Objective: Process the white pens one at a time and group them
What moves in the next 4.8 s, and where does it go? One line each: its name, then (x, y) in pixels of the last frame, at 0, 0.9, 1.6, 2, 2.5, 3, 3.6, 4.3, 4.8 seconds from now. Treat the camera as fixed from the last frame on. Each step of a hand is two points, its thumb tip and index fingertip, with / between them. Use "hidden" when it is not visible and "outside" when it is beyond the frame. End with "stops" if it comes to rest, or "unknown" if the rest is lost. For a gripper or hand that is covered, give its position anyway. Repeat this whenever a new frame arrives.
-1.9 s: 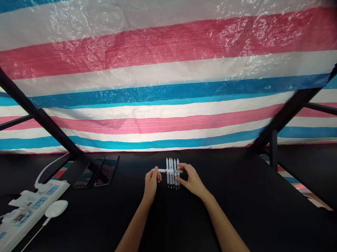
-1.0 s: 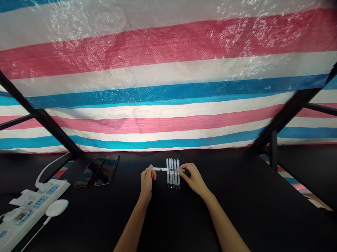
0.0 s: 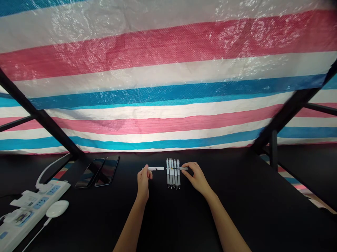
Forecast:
white pen with grey grip: (162, 169) (168, 171) stops
left hand: (148, 165)/(147, 177) (159, 166)/(159, 180) (159, 166)/(158, 180) stops
right hand: (183, 169)/(182, 168) (179, 172)/(178, 171) (178, 172)/(176, 170) (180, 171)/(179, 175) (180, 171)/(180, 173) (180, 171)/(179, 171) (181, 170)/(181, 177) (180, 171)/(180, 176) (180, 170)/(183, 179)

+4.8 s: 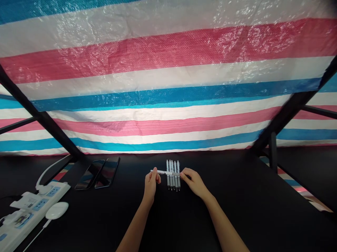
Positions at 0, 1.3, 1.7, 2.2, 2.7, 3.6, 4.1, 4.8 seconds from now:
white pen with grey grip: (167, 173) (155, 181) (156, 182) (157, 184) (157, 182) (154, 176) (153, 175) (153, 173)
left hand: (157, 167)/(157, 180) (153, 166)/(147, 157) (155, 167)/(153, 158) (157, 169)/(156, 162) (160, 170)/(156, 170) (155, 172)/(157, 171) (154, 172)/(155, 170) (153, 171)/(154, 169)
right hand: (180, 172)/(183, 181) (196, 160)/(192, 168) (199, 160)/(196, 167) (197, 160)/(195, 167) (195, 161)/(192, 168) (178, 175)/(178, 178) (168, 183)/(166, 180) (170, 182)/(166, 182)

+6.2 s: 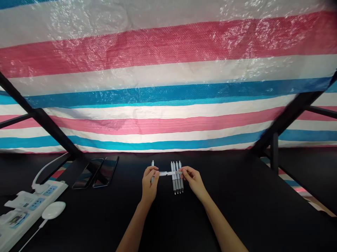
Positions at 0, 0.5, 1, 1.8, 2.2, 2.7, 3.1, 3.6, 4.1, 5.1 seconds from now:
white pen with grey grip: (172, 173) (173, 173) (173, 173) (172, 173) (172, 174) (172, 175) (172, 172) (170, 171) (162, 170) (171, 173)
left hand: (157, 171)/(159, 178) (158, 171)/(161, 176) (158, 171)/(161, 176) (161, 173)/(162, 171) (159, 172)/(161, 175) (157, 170)/(160, 177) (161, 172)/(163, 172) (153, 167)/(156, 171) (145, 166)/(150, 170) (156, 168)/(157, 176)
right hand: (182, 168)/(178, 172) (182, 168)/(180, 163) (182, 169)/(176, 168) (181, 170)/(181, 178) (180, 172)/(178, 176) (179, 173)/(176, 176) (182, 169)/(179, 174) (182, 170)/(179, 171) (189, 167)/(186, 169) (181, 171)/(178, 173)

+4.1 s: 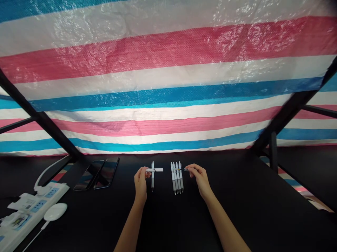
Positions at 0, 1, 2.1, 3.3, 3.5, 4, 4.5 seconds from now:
white pen with grey grip: (162, 170) (170, 173) stops
left hand: (145, 167)/(150, 170) (155, 168)/(156, 176) (156, 168)/(158, 176) (157, 169)/(158, 175) (158, 169)/(160, 173) stops
right hand: (188, 167)/(186, 169) (180, 171)/(178, 173) (176, 175)/(174, 173) (176, 173)/(173, 174) (178, 171)/(176, 177) (178, 171)/(178, 179) (177, 174)/(176, 172)

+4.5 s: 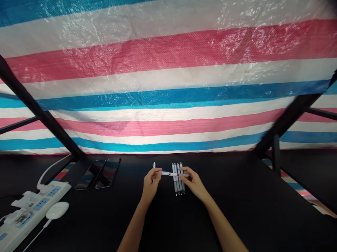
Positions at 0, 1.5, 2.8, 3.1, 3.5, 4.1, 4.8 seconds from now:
white pen with grey grip: (173, 174) (172, 174) (173, 174) (172, 174) (164, 180) (162, 180) (159, 184)
left hand: (161, 171)/(162, 171) (158, 169)/(159, 169) (158, 170)/(160, 169) (159, 170)/(159, 168) (155, 167)/(151, 161) (161, 170)/(153, 159) (159, 169)/(153, 159)
right hand: (179, 175)/(178, 173) (181, 172)/(182, 181) (183, 171)/(187, 183) (183, 170)/(188, 184) (171, 187)/(173, 198) (170, 187)/(173, 197) (189, 165)/(187, 175)

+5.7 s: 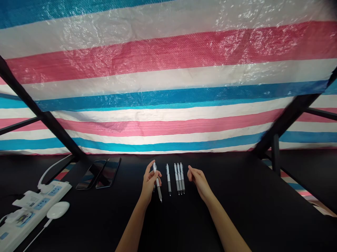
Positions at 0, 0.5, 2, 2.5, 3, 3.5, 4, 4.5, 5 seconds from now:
white pen with grey grip: (157, 183) (156, 183) (145, 178) (151, 175) stops
white pen with grey grip: (168, 179) (168, 179) (168, 179) (168, 180) (176, 165) (175, 174) (175, 175) (173, 176) (172, 176)
left hand: (159, 169)/(155, 160) (158, 169)/(155, 160) (150, 168)/(145, 163) (153, 174)/(154, 166) (155, 172)/(155, 166) (166, 178)/(167, 171) (165, 177)/(168, 172) (166, 175)/(167, 176) (163, 171)/(165, 172)
right hand: (188, 165)/(192, 180) (188, 165)/(189, 176) (169, 185)/(169, 187) (169, 188)/(166, 190) (180, 171)/(178, 168) (187, 166)/(183, 166) (181, 169)/(177, 175) (180, 170)/(176, 174) (179, 172)/(175, 176)

